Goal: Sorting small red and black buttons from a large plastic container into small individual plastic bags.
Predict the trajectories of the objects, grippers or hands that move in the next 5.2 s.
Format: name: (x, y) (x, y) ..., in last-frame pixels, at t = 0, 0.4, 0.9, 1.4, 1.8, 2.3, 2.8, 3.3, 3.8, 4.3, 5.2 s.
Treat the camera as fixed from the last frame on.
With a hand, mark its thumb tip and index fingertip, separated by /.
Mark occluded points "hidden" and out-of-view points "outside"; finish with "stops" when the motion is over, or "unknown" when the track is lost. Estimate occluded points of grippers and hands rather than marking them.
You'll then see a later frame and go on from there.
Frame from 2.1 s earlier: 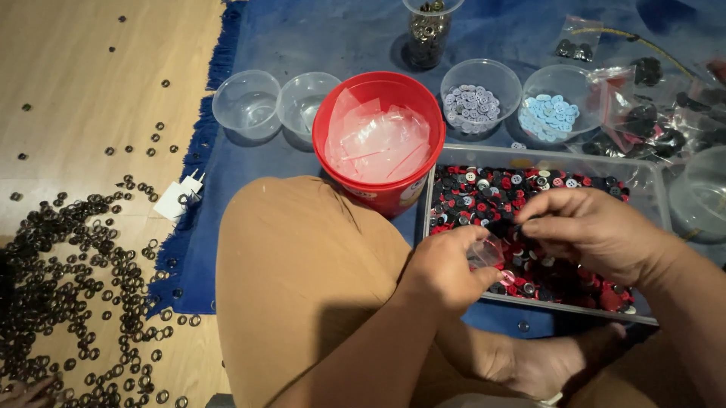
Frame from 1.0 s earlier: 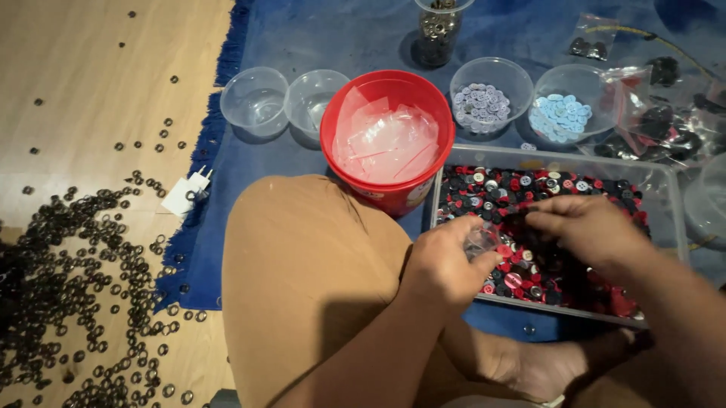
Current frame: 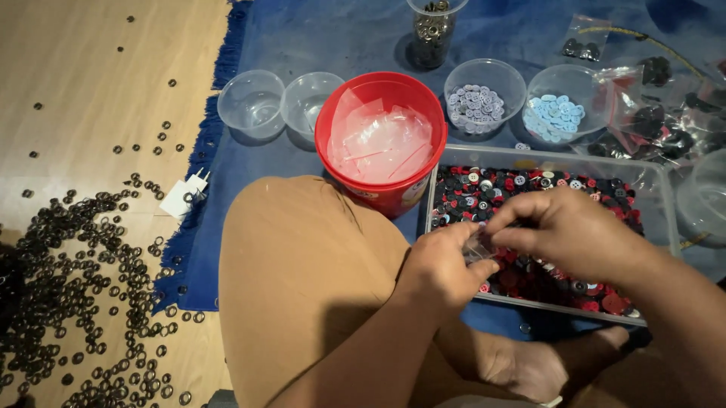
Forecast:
small clear plastic bag of dark buttons: (478, 247) (477, 247) (479, 248) (481, 249) (473, 252) (478, 246) (479, 248) (481, 252) (477, 248) (478, 251) (469, 231)
small black button: hidden hidden hidden hidden hidden hidden (560, 212) (511, 224) (483, 240) hidden hidden
left hand: (487, 268)/(480, 233) (488, 270)/(481, 246) (488, 271)/(478, 232) (488, 272)/(477, 235) (484, 269)/(481, 255) (488, 265)/(476, 232) (483, 270)/(479, 237) (485, 274)/(484, 242) (484, 268)/(478, 256) (484, 270)/(483, 243) (474, 248)/(466, 217)
right hand: (504, 241)/(494, 242) (503, 238)/(487, 239) (544, 226)/(528, 214) (521, 241)/(507, 231) (492, 254)/(478, 248) (519, 244)/(496, 213) (578, 200)/(561, 210) (532, 229)/(519, 223) (505, 247)/(486, 242) (495, 250)/(482, 250) (510, 213)/(506, 203)

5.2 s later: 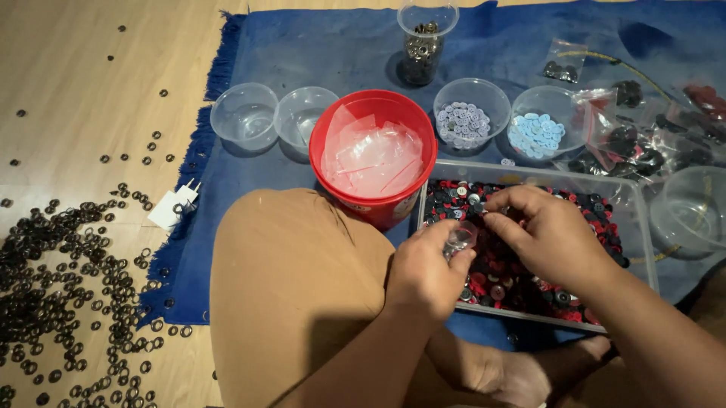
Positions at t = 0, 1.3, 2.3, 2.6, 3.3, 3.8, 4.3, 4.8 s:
small clear plastic bag of dark buttons: (459, 240) (469, 248) (472, 254) (477, 258) (477, 261) (474, 254) (473, 256) (467, 264)
left hand: (464, 257)/(456, 226) (476, 263)/(464, 234) (478, 273)/(466, 242) (480, 280)/(472, 249) (481, 282)/(476, 250) (471, 272)/(469, 239) (474, 276)/(469, 244) (477, 281)/(466, 267)
right hand: (498, 223)/(494, 213) (536, 237)/(545, 239) (589, 213)/(578, 208) (556, 226)/(554, 222) (506, 238)/(492, 237) (540, 264)/(530, 248) (561, 234)/(542, 231) (479, 264)/(471, 269)

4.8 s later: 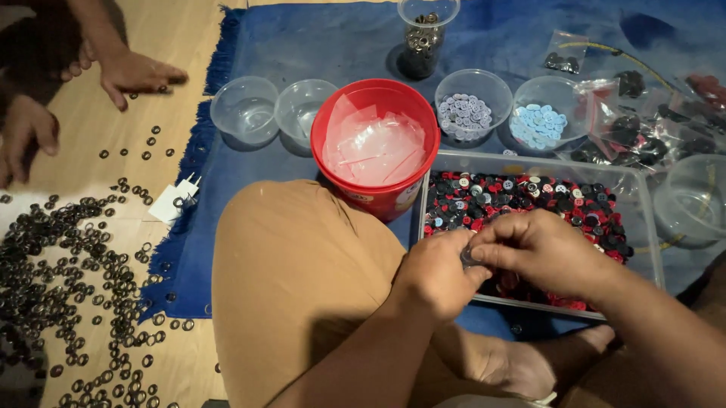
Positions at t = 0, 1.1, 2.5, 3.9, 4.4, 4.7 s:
left hand: (479, 272)/(469, 259) (477, 270)/(470, 239) (486, 277)/(472, 248) (486, 278)/(473, 239) stops
right hand: (482, 256)/(474, 261) (531, 237)/(529, 232) (479, 258)/(473, 257) (525, 236)/(521, 232) (572, 218)/(557, 216) (566, 217)/(559, 221)

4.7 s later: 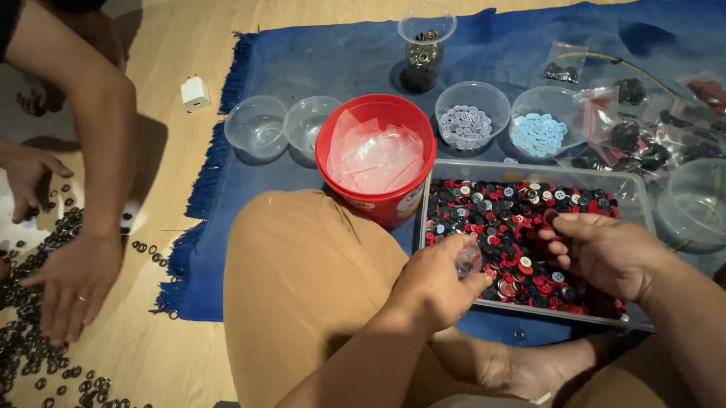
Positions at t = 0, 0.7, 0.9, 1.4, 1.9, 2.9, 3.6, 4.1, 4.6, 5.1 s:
left hand: (480, 281)/(471, 241) (478, 278)/(469, 240) (476, 275)/(469, 244) (481, 275)/(472, 265) (479, 278)/(469, 244) (478, 279)/(470, 245) (480, 282)/(471, 245) (481, 278)/(467, 260) (477, 283)/(471, 251) (478, 282)/(472, 248)
right hand: (562, 219)/(555, 224) (549, 239)/(531, 231) (492, 241)/(478, 235) (481, 265)/(462, 261) (540, 236)/(540, 225) (535, 235)/(530, 240) (556, 227)/(553, 228) (481, 267)/(476, 270) (517, 232)/(496, 206) (539, 228)/(538, 232)

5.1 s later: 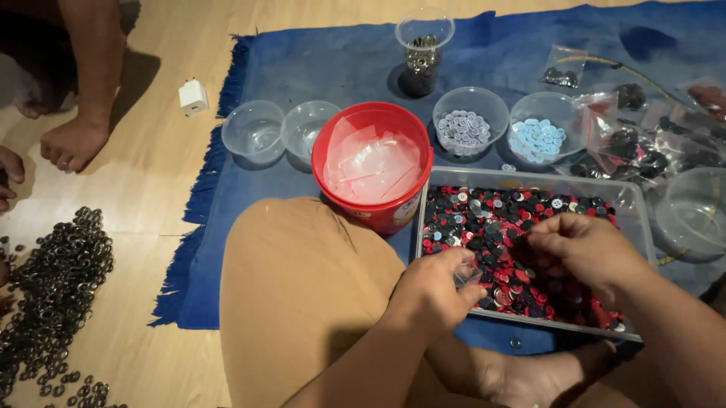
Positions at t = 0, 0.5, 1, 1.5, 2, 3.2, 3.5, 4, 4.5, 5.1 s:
small clear plastic bag of dark buttons: (467, 274) (466, 279) (470, 275) (469, 272) (467, 275) (469, 273) (470, 259) (469, 266) (471, 273) (475, 276)
left hand: (475, 293)/(470, 259) (478, 294)/(472, 261) (476, 296)/(471, 262) (478, 292)/(473, 261) (474, 290)/(471, 273) (473, 281)/(467, 256) (472, 270)/(470, 241) (490, 273)/(488, 259) (470, 261)/(471, 257) (471, 265)/(467, 274)
right hand: (537, 238)/(536, 242) (577, 218)/(561, 221) (549, 256)/(550, 225) (498, 281)/(493, 279) (488, 280)/(483, 282) (497, 278)/(489, 273) (501, 274)/(482, 263) (502, 265)/(495, 249) (500, 269)/(495, 247) (498, 277)/(490, 276)

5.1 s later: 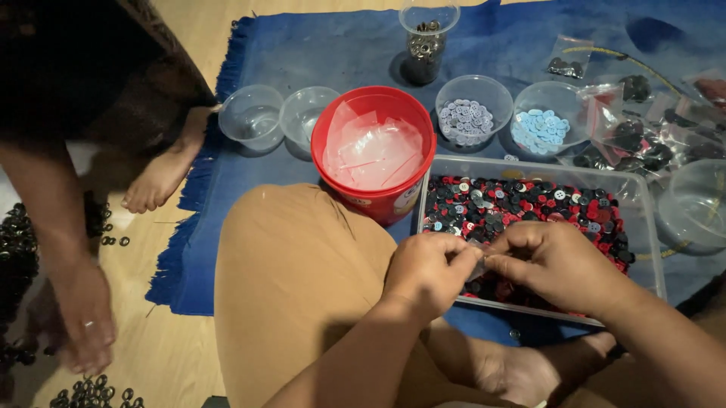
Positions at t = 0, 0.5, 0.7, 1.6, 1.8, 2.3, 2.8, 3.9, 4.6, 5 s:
small clear plastic bag of dark buttons: (476, 261) (477, 257) (484, 254) (519, 253) (527, 246) (641, 155) stops
small empty clear plastic bag: hidden hidden hidden hidden hidden hidden hidden hidden (470, 252) (481, 278)
left hand: (472, 253)/(468, 262) (472, 258)/(466, 261) (477, 262)/(465, 236) (475, 274)/(475, 255) (477, 283)/(478, 263) (476, 289)/(476, 270) (438, 199)/(441, 186) (451, 115)/(453, 127) (475, 253)/(469, 262) (485, 256)/(483, 267)
right hand: (498, 266)/(491, 265) (488, 263)/(482, 265) (502, 258)/(498, 257) (532, 248)/(519, 250) (552, 229)/(544, 237) (641, 185)/(636, 181) (505, 273)/(496, 260) (508, 247)/(501, 203) (516, 258)/(508, 221) (474, 299)/(464, 237)

